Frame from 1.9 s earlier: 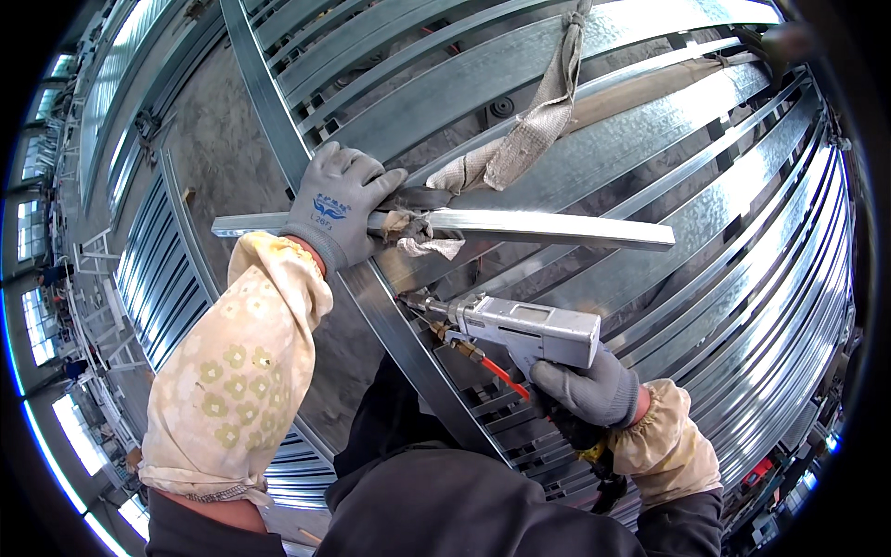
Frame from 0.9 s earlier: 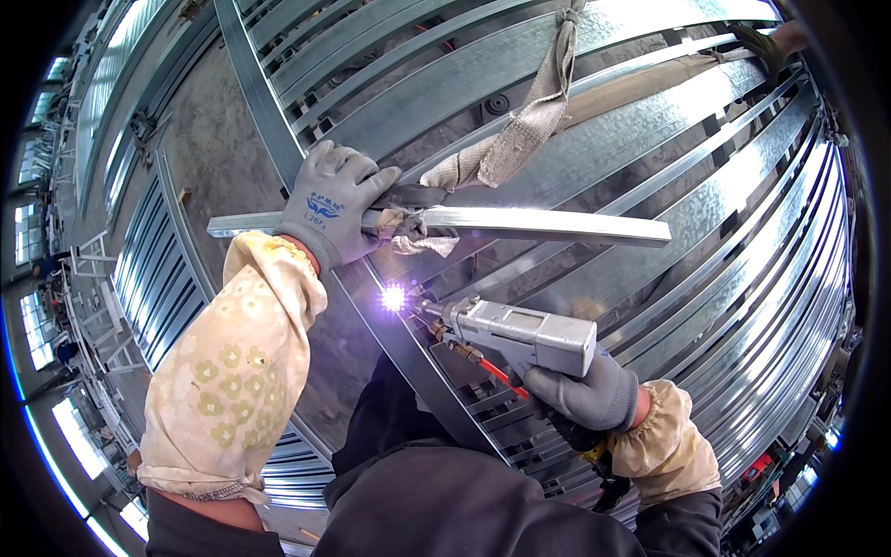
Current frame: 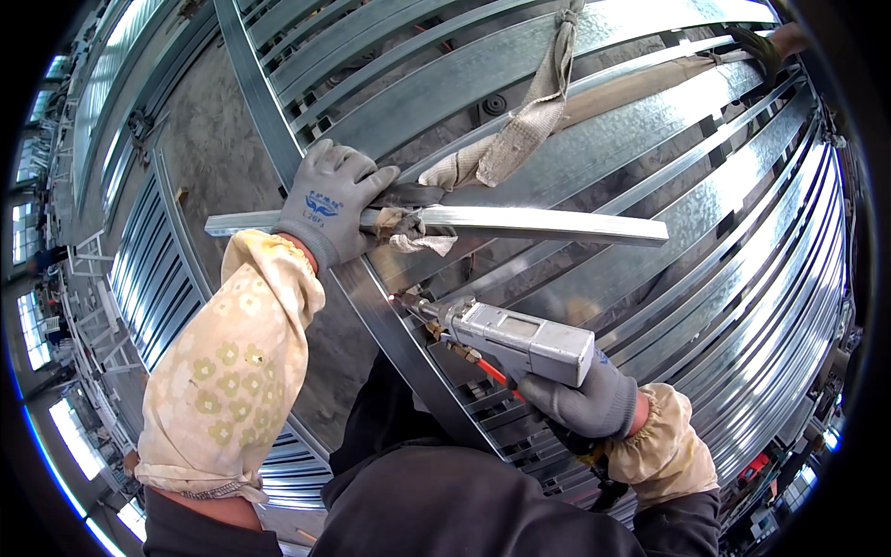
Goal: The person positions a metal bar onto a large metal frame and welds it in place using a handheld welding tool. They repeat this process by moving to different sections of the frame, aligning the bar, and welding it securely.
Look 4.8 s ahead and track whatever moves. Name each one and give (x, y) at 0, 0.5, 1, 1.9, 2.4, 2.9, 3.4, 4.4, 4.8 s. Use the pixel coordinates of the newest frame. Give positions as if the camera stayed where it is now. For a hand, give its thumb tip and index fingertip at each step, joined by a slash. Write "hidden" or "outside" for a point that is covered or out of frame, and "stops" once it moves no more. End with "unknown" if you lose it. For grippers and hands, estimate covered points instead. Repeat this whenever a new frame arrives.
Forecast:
silver handheld welding gun: (519, 341) (516, 331) (505, 314) (510, 316) (512, 320) (515, 326) (517, 332) (488, 287) (486, 286)
left hand: (374, 228)/(392, 170) (373, 226)/(392, 170) (378, 223)/(392, 172) (378, 221)/(394, 170) (378, 232)/(395, 170) (385, 234)/(387, 169) (391, 245)/(382, 164) (365, 194)/(373, 163) (368, 195)/(372, 164)
right hand: (522, 385)/(503, 348) (515, 374)/(499, 334) (505, 356)/(491, 311) (510, 361)/(495, 324) (511, 362)/(496, 325) (514, 367)/(496, 330) (516, 376)/(502, 336) (483, 331)/(473, 298) (483, 332)/(472, 303)

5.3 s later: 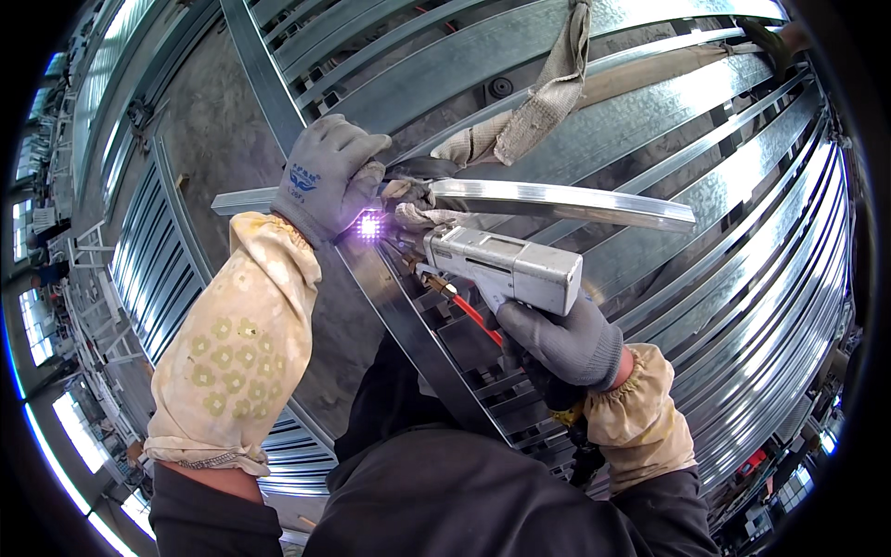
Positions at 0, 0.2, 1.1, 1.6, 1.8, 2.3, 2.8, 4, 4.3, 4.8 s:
silver handheld welding gun: (504, 267) (505, 268) (508, 274) (511, 278) (510, 278) (513, 284) (516, 289) (585, 341) (609, 358) (600, 325)
square metal bar: (457, 194) (457, 193) (458, 194) (458, 193) (457, 192) (459, 193) (458, 192) (457, 194) (476, 185) (486, 117)
left hand: (378, 171)/(383, 141) (381, 168)/(382, 139) (378, 172)/(381, 142) (378, 172)/(383, 142) (376, 172)/(381, 143) (370, 172)/(380, 139) (369, 172)/(381, 138) (371, 173)/(379, 141) (368, 165)/(379, 142) (364, 146)/(367, 124)
right hand: (500, 313)/(488, 283) (501, 314)/(488, 287) (505, 322)/(492, 288) (509, 325)/(496, 294) (508, 325)/(496, 296) (511, 329)/(498, 300) (513, 334)/(501, 306) (589, 386)/(574, 336) (622, 387)/(597, 362) (582, 356)/(563, 348)

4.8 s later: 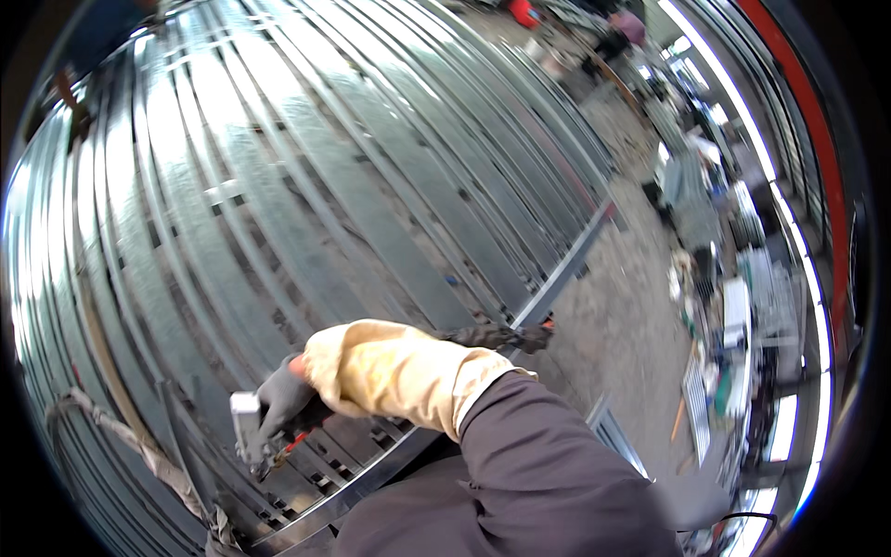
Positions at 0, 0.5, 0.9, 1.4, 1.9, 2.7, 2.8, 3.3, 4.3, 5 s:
silver handheld welding gun: (251, 425) (322, 500) (356, 481) (410, 379) (365, 282) (318, 327) (318, 328) (315, 337) stops
square metal bar: (184, 460) (162, 450) (165, 460) (221, 492) (226, 495) (223, 477) (222, 475) (225, 476) (230, 492) (202, 497)
left hand: (218, 536)/(210, 528) (208, 517)/(212, 508) (205, 526)/(203, 514) (230, 529)/(220, 524) (255, 521)/(217, 515) outside outside outside outside (358, 530)/(364, 531)
right hand: (271, 441)/(281, 440) (371, 499)/(314, 480) (391, 496)/(339, 450) (419, 395)/(405, 374) (370, 302)/(367, 252) (329, 351)/(318, 290) (327, 351)/(315, 292) (334, 362)/(322, 312) (171, 397)/(187, 391) (132, 473)/(123, 438)

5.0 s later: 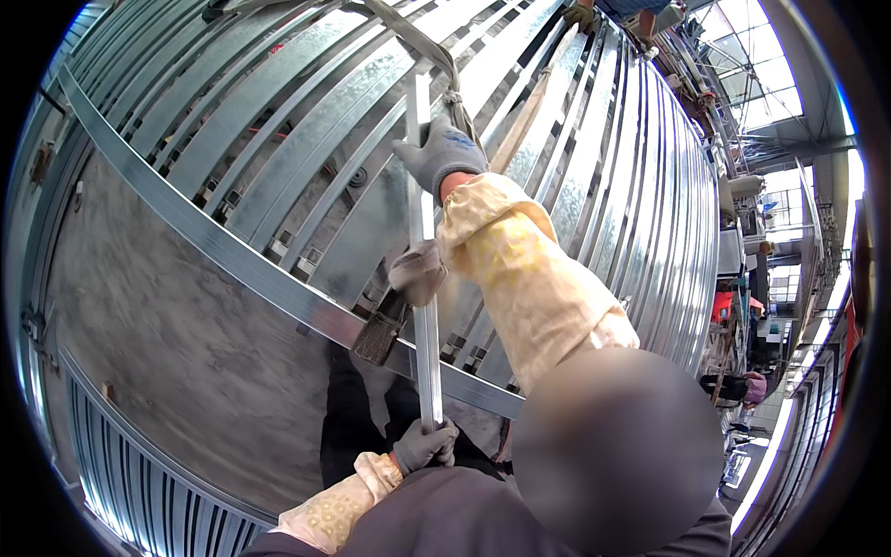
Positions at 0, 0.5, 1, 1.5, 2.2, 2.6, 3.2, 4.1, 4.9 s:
silver handheld welding gun: (609, 318) (609, 318) (609, 318) (609, 318) (597, 324) (638, 344) stops
square metal bar: (422, 258) (400, 256) (428, 281) (442, 291) (417, 276) (432, 260) (444, 238) (444, 269) (444, 253)
left hand: (455, 432)/(451, 437) (503, 410)/(504, 394) (406, 307)/(406, 257) (318, 282)/(328, 260) (298, 264)/(304, 250) (318, 296)/(307, 282) (359, 345)/(339, 325) (361, 267)/(381, 209) (416, 362)/(403, 335)
right hand: (400, 146)/(433, 136) (439, 364)/(453, 337) (499, 318)/(489, 294) (505, 319)/(507, 306) (566, 371)/(595, 361) (605, 372)/(629, 374) (489, 353)/(484, 340) (498, 306)/(501, 287) (405, 312)/(421, 306)

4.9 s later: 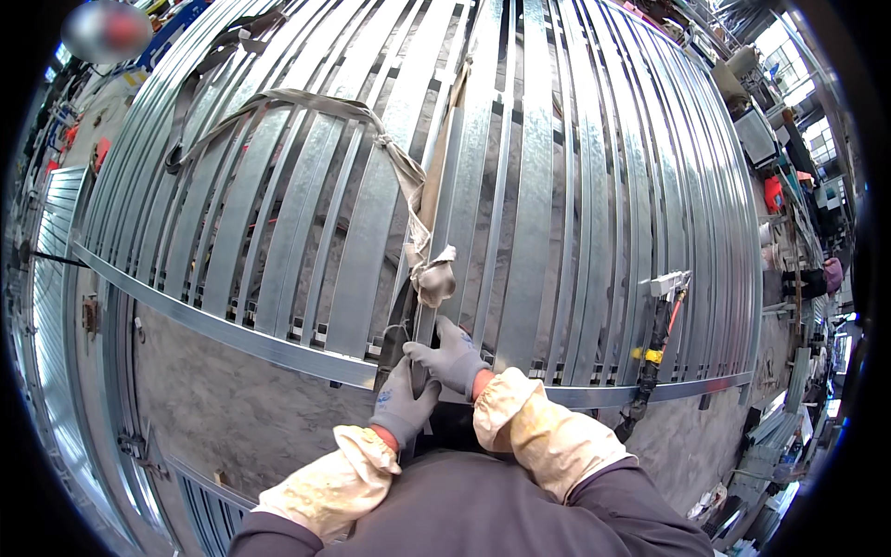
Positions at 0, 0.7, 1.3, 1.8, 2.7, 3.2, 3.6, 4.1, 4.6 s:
square metal bar: (429, 285) (467, 267) (437, 241) (381, 253) (445, 244) (436, 298) (329, 233) (248, 212) (198, 199)
knotted gray-beige strap: (383, 141) (383, 141) (383, 141) (383, 141) (384, 140) (382, 146) (374, 146) (311, 226) (268, 217)
tan fabric strap: (443, 146) (443, 146) (443, 146) (443, 146) (443, 146) (479, 147) (429, 91) (316, 84) (257, 89)
left hand: (433, 384)/(419, 364) (396, 328)/(388, 300) (456, 345)/(446, 319) (403, 292)/(393, 282) (421, 381)/(401, 342) (359, 438)/(349, 429) (278, 385)/(268, 385) (203, 328)/(197, 311) (161, 311)/(155, 295)
right hand: (407, 348)/(427, 335) (497, 252)/(483, 239) (461, 300)/(463, 282) (464, 232)/(466, 208) (556, 288)/(548, 267) (510, 213)/(504, 206) (445, 178)/(450, 151) (336, 176)/(339, 152) (261, 163)/(262, 140)

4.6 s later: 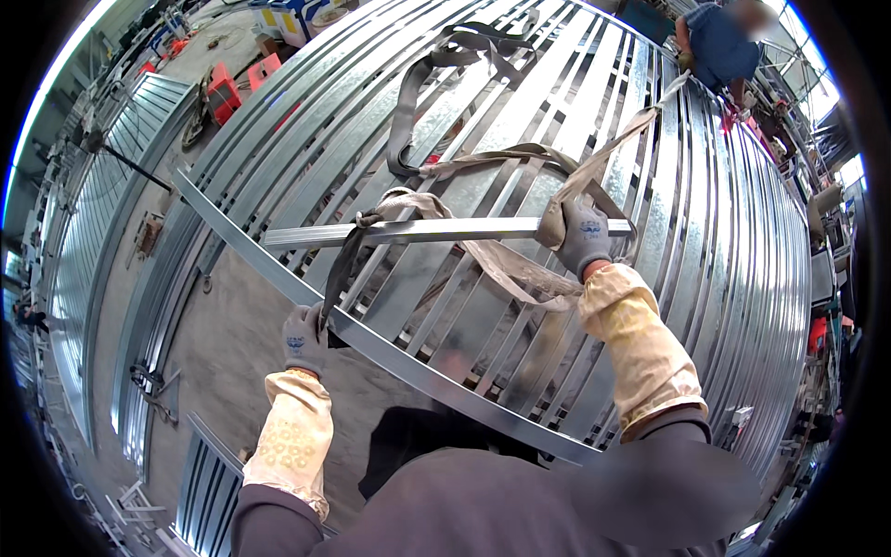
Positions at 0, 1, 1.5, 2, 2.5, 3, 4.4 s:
square metal bar: (445, 230) (461, 212) (402, 224) (395, 225) (349, 217) (379, 216) (409, 183)
knotted gray-beige strap: (536, 292) (602, 250) (601, 246) (591, 214) (313, 114) (332, 79) (337, 116)
tan fabric strap: (592, 170) (523, 80) (481, 70) (466, 58) (447, 63) (448, 101) (450, 147)
dark gray strap: (425, 67) (425, 67) (425, 67) (451, 39) (421, 57) (399, 45) (399, 45)
left hand: (327, 326)/(324, 306) (355, 259)/(362, 210) (372, 190)/(396, 173) (426, 119)/(434, 116) (270, 27)/(267, 10) (358, 158)/(382, 145) (357, 308)/(363, 290)
right hand: (550, 236)/(563, 216) (495, 204)/(494, 190) (445, 225)/(449, 204) (441, 237)/(454, 220) (421, 244)/(443, 232) (429, 235)/(454, 226) (421, 262)/(435, 282)

